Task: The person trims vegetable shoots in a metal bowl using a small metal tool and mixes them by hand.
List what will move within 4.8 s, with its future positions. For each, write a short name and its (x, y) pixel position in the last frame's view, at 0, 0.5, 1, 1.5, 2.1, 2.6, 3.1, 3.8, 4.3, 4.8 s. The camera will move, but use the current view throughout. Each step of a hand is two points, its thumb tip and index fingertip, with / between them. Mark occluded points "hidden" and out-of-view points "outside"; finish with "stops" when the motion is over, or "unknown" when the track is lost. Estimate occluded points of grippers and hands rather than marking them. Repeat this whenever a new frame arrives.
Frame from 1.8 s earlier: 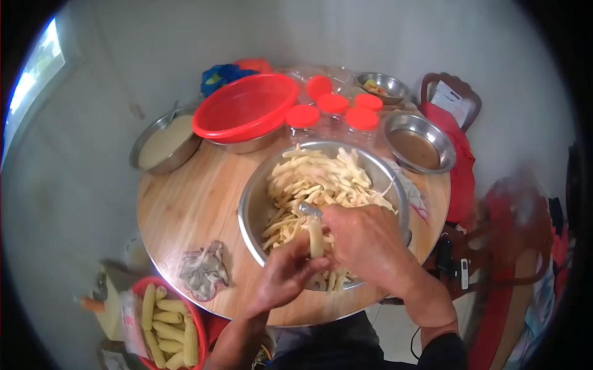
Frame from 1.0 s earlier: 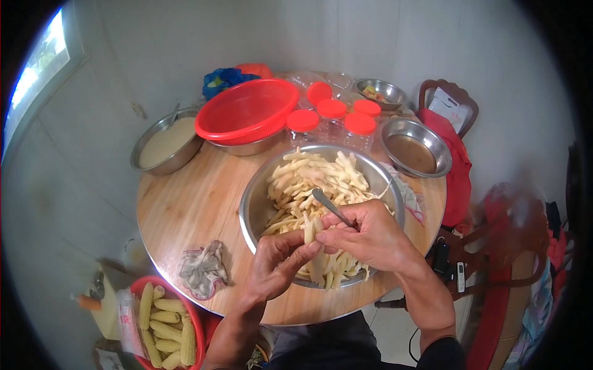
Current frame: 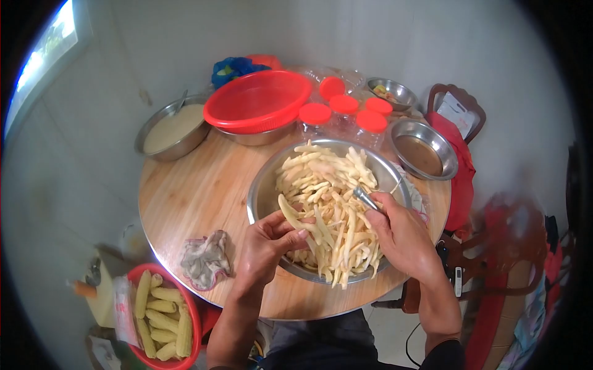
small metal tool: (370, 201) (327, 235) (329, 241) (329, 241) (343, 213) (354, 222) (372, 217) (375, 191) (375, 176) (336, 196)
long pale vegetable shoot: (298, 225) (313, 228) (315, 227) (320, 230) (323, 231) (300, 235) hidden hidden hidden hidden
left hand: (303, 229)/(302, 208) (321, 241)/(320, 221) (322, 240)/(326, 225) (328, 246)/(329, 229) (326, 243)/(326, 236) (298, 230)/(297, 228) (295, 226)/(292, 224) (294, 201)/(293, 201) (297, 181)/(296, 180) (321, 197)/(322, 193)
right hand: (368, 218)/(372, 215) (348, 251)/(337, 234) (352, 261)/(343, 237) (348, 260)/(344, 246) (337, 226)/(354, 230) (341, 237)/(352, 243) (359, 228)/(366, 231) (374, 203)/(373, 196) (384, 186)/(378, 174) (363, 215)/(345, 189)

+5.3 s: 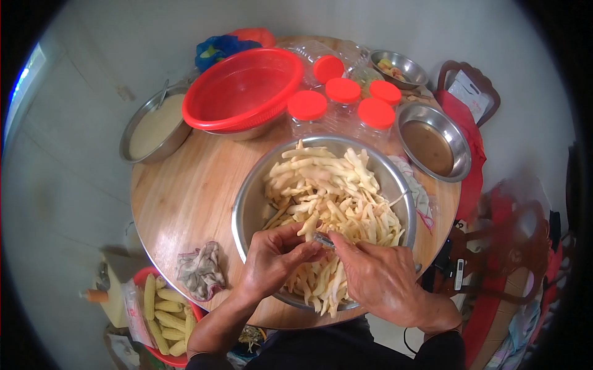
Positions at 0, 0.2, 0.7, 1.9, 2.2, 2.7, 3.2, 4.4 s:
small metal tool: (325, 240) (327, 243) (326, 252) (344, 227) (360, 232) (341, 263) (364, 248) (341, 228)
short pale vegetable shoot: (309, 228) (313, 229) (316, 236) (321, 240) (269, 211) hidden hidden hidden
left hand: (315, 246)/(317, 229) (320, 247)/(320, 229) (322, 258)/(321, 236) (317, 257)/(314, 245) (265, 218)/(262, 209) (275, 214)/(275, 214) (270, 233)/(267, 231) (291, 215)/(285, 210)
right hand: (351, 262)/(338, 237) (351, 266)/(342, 241) (348, 272)/(344, 257) (330, 251)/(338, 248) (343, 256)/(348, 249) (334, 279)/(333, 256) (353, 262)/(352, 241) (355, 240)/(349, 228)

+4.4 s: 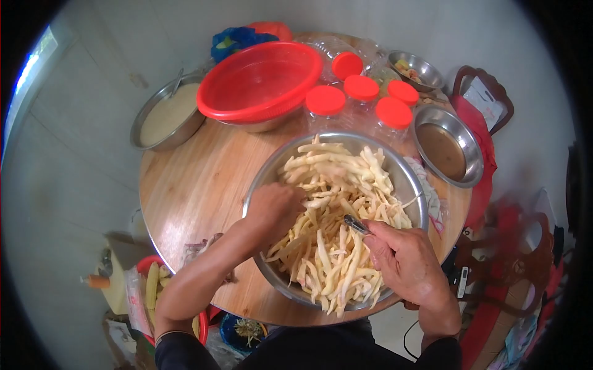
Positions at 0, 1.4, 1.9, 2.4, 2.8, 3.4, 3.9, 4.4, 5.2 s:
small metal tool: (357, 226) (329, 238) (325, 243) (328, 252) (329, 250) (357, 215) (423, 206) (346, 220) (339, 254)
thick branched pale vegetable shoot: hidden (307, 216) (310, 221) (319, 228) (320, 225) (328, 233) (269, 223) (329, 256) (322, 231)
left hand: (303, 210)/(298, 204) (317, 239)/(319, 216) (325, 248)/(319, 217) (327, 256)/(323, 224) (332, 257)/(327, 223) (330, 254)/(325, 235) (268, 227)/(273, 206) (333, 267)/(340, 250) (330, 254)/(332, 245)
right hand: (370, 239)/(365, 227) (358, 259)/(346, 238) (352, 268)/(344, 244) (350, 280)/(344, 259) (351, 272)/(349, 260) (348, 242)/(363, 236) (391, 220)/(385, 215) (330, 252)/(327, 246) (370, 280)/(357, 249)

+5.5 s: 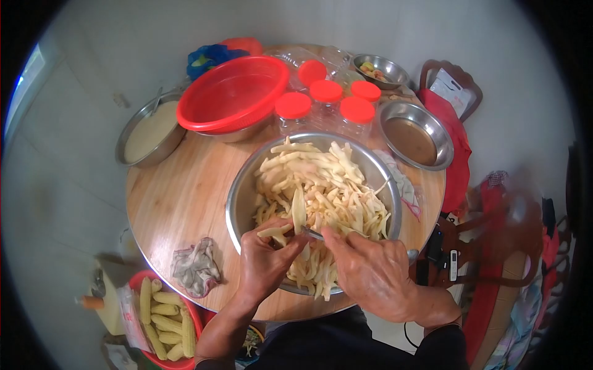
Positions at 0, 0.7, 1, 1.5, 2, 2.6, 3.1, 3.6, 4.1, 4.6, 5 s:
small metal tool: (315, 235) (319, 238) (321, 238) (327, 184) (330, 212) (335, 206) (363, 206) (342, 208) (356, 213) (313, 239) (319, 241)
thick branched pale vegetable shoot: (298, 216) (304, 218) (308, 220) (311, 225) (313, 234) (315, 231) (256, 215) (276, 237) (285, 237) (295, 242) (299, 238)
left hand: (307, 237)/(307, 230) (310, 242)/(306, 228) (312, 244)/(308, 231) (320, 247)/(313, 239) (310, 242)/(314, 239) (318, 244)/(316, 235) (259, 206)/(266, 207) (311, 249)/(307, 230) (304, 255)/(302, 221) (303, 255)/(311, 238) (308, 258)/(310, 233)
right hand: (346, 258)/(332, 228) (350, 263)/(338, 233) (345, 262)/(337, 234) (342, 196)/(347, 201) (315, 235)/(323, 244) (317, 229)/(342, 243) (341, 218)/(341, 228) (335, 227)/(343, 240) (350, 226)/(357, 224) (333, 249)/(322, 234) (342, 253)/(331, 237)

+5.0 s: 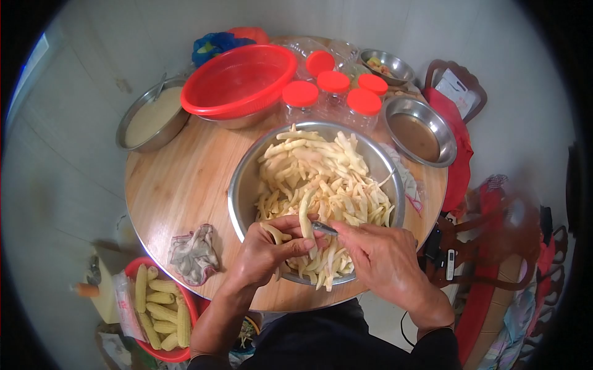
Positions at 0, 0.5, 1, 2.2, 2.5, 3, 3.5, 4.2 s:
small metal tool: (325, 228) (325, 236) (324, 238) (345, 199) (354, 203) (323, 218) (336, 200) (322, 229)
thick branched pale vegetable shoot: (305, 225) (308, 222) (311, 221) (262, 233) (254, 231) (299, 230) (319, 250) (309, 229)
left hand: (313, 245)/(316, 220) (320, 240)/(319, 220) (319, 242)/(318, 219) (290, 227)/(293, 219) (282, 228)/(275, 218) (324, 247)/(311, 191) (328, 251)/(337, 227) (318, 234)/(320, 226)
right hand: (349, 241)/(338, 225) (355, 256)/(339, 232) (348, 258)/(338, 235) (328, 220)/(341, 231) (338, 222)/(361, 233) (310, 245)/(314, 224) (323, 218)/(327, 216) (349, 248)/(334, 224)

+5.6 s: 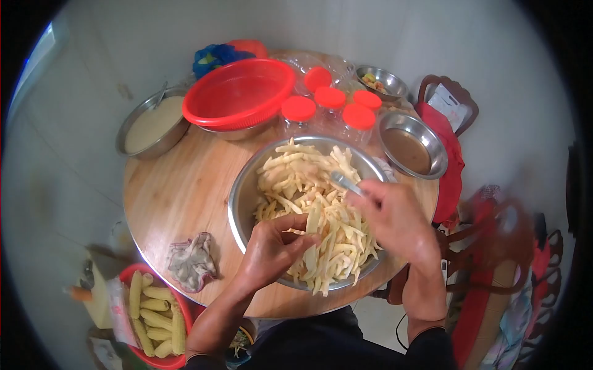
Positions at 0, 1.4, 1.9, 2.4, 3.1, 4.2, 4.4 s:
small metal tool: (348, 184) (357, 193) (344, 212) (352, 213) (358, 218) (333, 209) (323, 214)
stubby forked pale vegetable shoot: hidden hidden hidden hidden (295, 197) (271, 186) (288, 198)
left hand: (314, 242)/(313, 229) (268, 225)/(274, 209) (280, 194)/(283, 192) (299, 204)/(297, 202) (288, 199)/(287, 197) (277, 178)/(284, 181) (301, 214)/(299, 199)
right hand: (356, 197)/(363, 197) (346, 211)/(346, 223) (335, 221)/(355, 226) (343, 225)/(362, 224) (346, 230)/(363, 226) (357, 221)/(343, 204) (348, 233)/(334, 211)

